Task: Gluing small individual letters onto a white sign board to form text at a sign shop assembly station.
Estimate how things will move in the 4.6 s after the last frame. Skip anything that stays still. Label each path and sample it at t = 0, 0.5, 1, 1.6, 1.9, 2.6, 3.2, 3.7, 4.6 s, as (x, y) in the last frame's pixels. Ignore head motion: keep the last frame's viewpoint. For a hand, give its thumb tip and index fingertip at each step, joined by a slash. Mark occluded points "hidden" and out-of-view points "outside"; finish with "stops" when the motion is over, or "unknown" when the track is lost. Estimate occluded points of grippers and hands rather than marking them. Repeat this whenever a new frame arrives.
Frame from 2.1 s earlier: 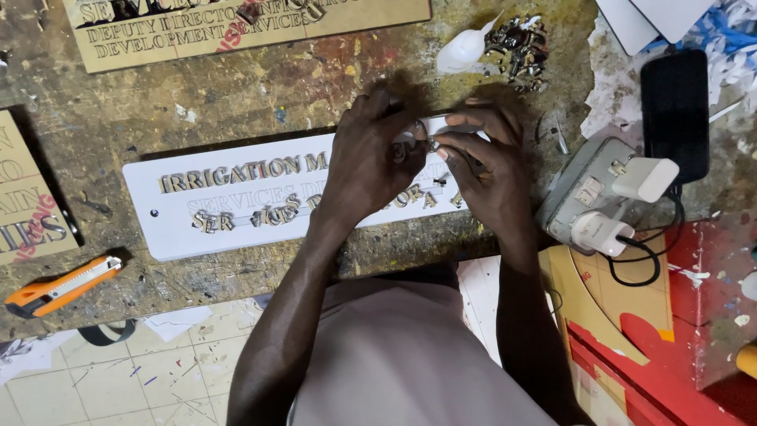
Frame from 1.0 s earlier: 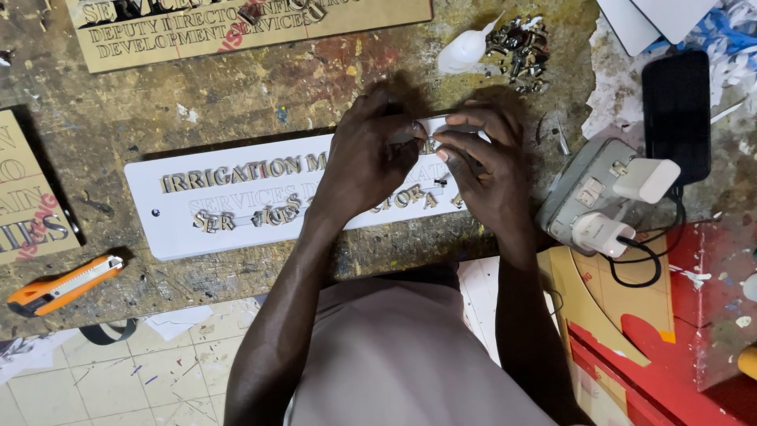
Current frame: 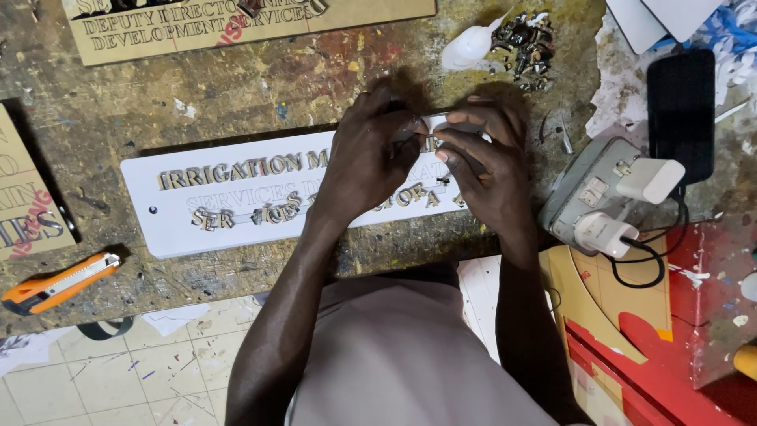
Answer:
right hand: (443, 137)/(432, 121) (444, 143)/(433, 133) (446, 137)/(433, 122) (444, 138)/(431, 123) (445, 133)/(432, 117) (449, 142)/(437, 130) stops

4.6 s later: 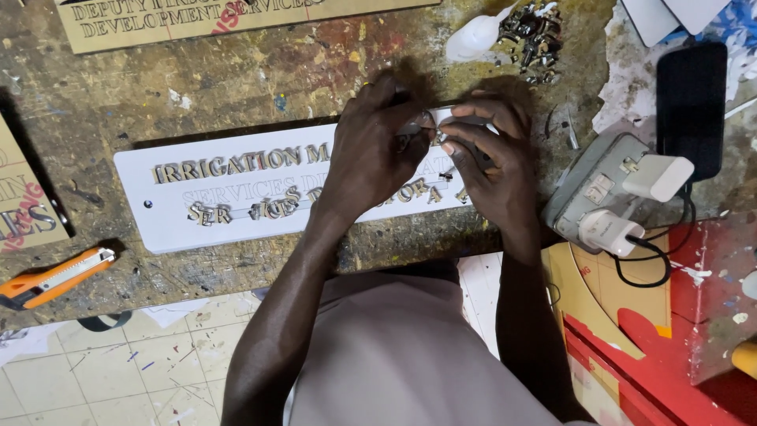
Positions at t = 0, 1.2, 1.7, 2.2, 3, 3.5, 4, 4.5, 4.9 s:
left hand: (424, 135)/(430, 124) (427, 135)/(432, 117) (427, 137)/(429, 122) (428, 137)/(430, 120) (426, 139)/(429, 119) (425, 141)/(437, 115) (427, 140)/(438, 113) (429, 142)/(439, 124) (438, 143)/(436, 135)

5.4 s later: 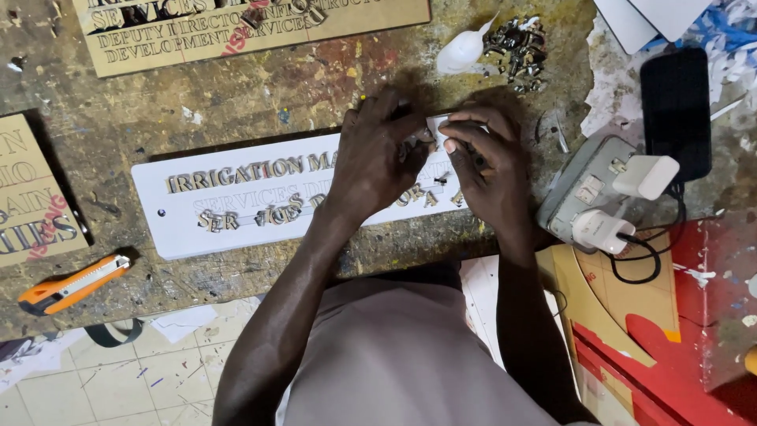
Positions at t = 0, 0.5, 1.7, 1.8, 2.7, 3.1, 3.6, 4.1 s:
small gold letter N: hidden hidden (473, 143) (473, 143) (475, 140) (467, 136) (335, 138) (307, 150)
left hand: (427, 150)/(425, 139) (429, 149)/(429, 140) (436, 148)/(432, 136) (433, 144)/(432, 132) (464, 151)/(462, 132) (461, 150)/(460, 130) (345, 147)/(332, 134) (324, 151)/(312, 131)
right hand: (449, 139)/(439, 131) (453, 138)/(443, 130) (519, 133)/(473, 119) (520, 131)/(474, 118) (488, 154)/(496, 150) (494, 152)/(510, 133) (392, 143)/(391, 120) (371, 152)/(363, 127)

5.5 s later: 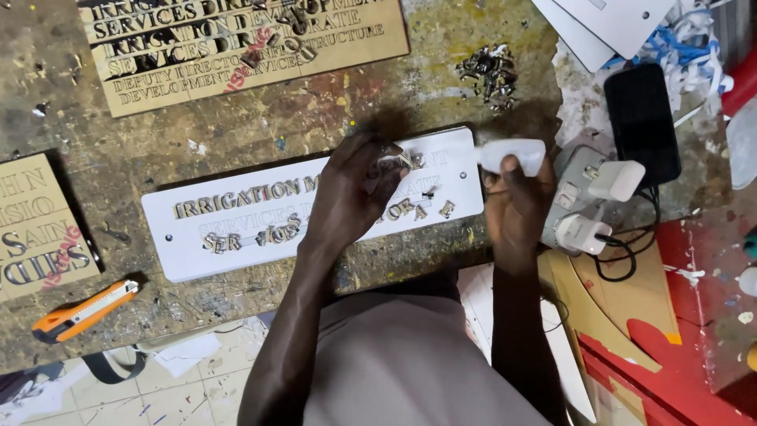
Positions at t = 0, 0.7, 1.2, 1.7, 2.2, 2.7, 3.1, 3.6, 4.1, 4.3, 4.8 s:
white glue bottle: (513, 156) (516, 170) (515, 169) (514, 168) (513, 167) (513, 165) (513, 165) (516, 169) stops
right hand: (511, 156)/(524, 137) (528, 168)/(526, 156) (525, 166)/(527, 154) (523, 166)/(522, 157) (523, 167)/(525, 150) (518, 165)/(524, 150) (518, 167)/(523, 151) (524, 168)/(526, 156) (533, 171)/(534, 160) stops

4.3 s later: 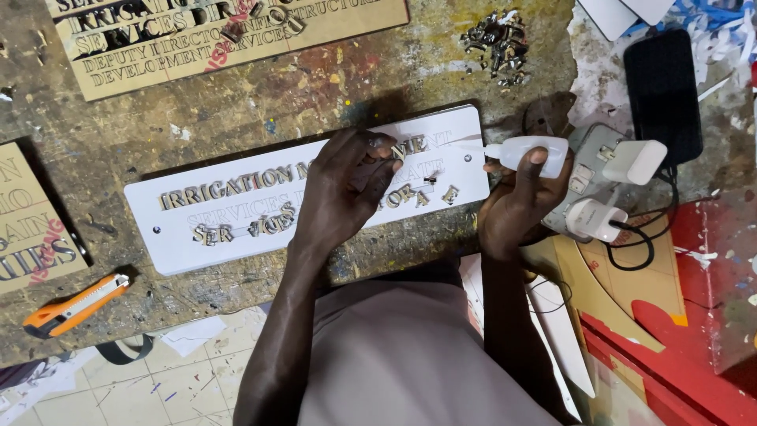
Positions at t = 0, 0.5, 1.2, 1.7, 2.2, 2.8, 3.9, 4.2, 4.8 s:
white glue bottle: (532, 155) (531, 152) (530, 150) (529, 150) (496, 102) (415, 70) stops
small gold letter N: (397, 153) (396, 152) (397, 152) (395, 155) (394, 167) (399, 172) (443, 146) (433, 141) (434, 143)
left hand: (400, 163)/(393, 152) (396, 162)/(391, 151) (395, 164)/(392, 147) (396, 167)/(391, 151) (394, 178)/(387, 162) (399, 182)/(395, 162) (421, 137)/(412, 123) (419, 137)/(412, 124) (422, 143)/(413, 129)
right hand: (545, 153)/(546, 140) (543, 152)/(546, 139) (541, 152)/(543, 136) (543, 152)/(543, 133) (476, 114)/(503, 80) (442, 138)/(453, 114) (453, 151)/(449, 137) (445, 146)/(441, 130) (445, 144)/(437, 129)

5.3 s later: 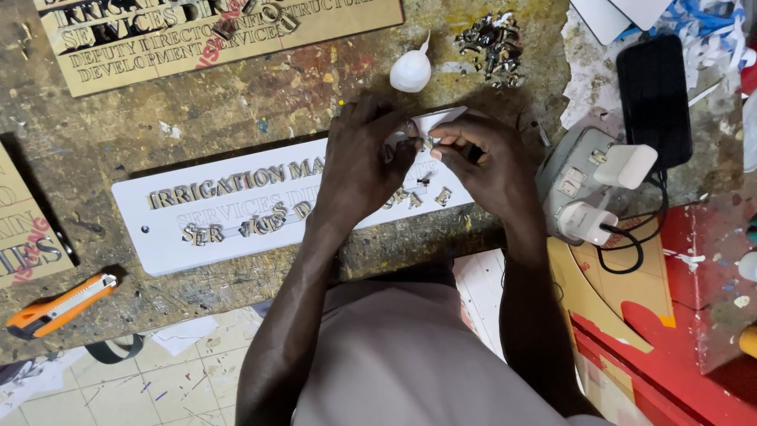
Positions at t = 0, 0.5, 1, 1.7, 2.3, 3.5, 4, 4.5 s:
left hand: (415, 146)/(413, 138) (406, 162)/(413, 132) (402, 157)/(410, 131) (408, 148)/(409, 134) (409, 148)/(406, 138) (415, 156)/(417, 135) stops

